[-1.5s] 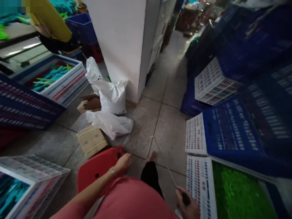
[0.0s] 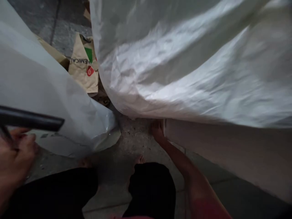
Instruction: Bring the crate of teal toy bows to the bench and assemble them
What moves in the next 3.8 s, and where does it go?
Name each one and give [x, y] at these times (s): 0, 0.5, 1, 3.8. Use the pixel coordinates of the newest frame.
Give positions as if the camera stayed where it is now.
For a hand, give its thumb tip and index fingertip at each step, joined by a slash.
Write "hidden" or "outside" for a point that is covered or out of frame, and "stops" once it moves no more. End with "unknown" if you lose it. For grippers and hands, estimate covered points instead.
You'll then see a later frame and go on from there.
metal hook tool with black T-handle: hidden [73, 94] [82, 97] [82, 97]
right hand: [153, 129]/[150, 124] [152, 133]/[149, 132] [146, 131]/[148, 126] [211, 152]/[244, 160]

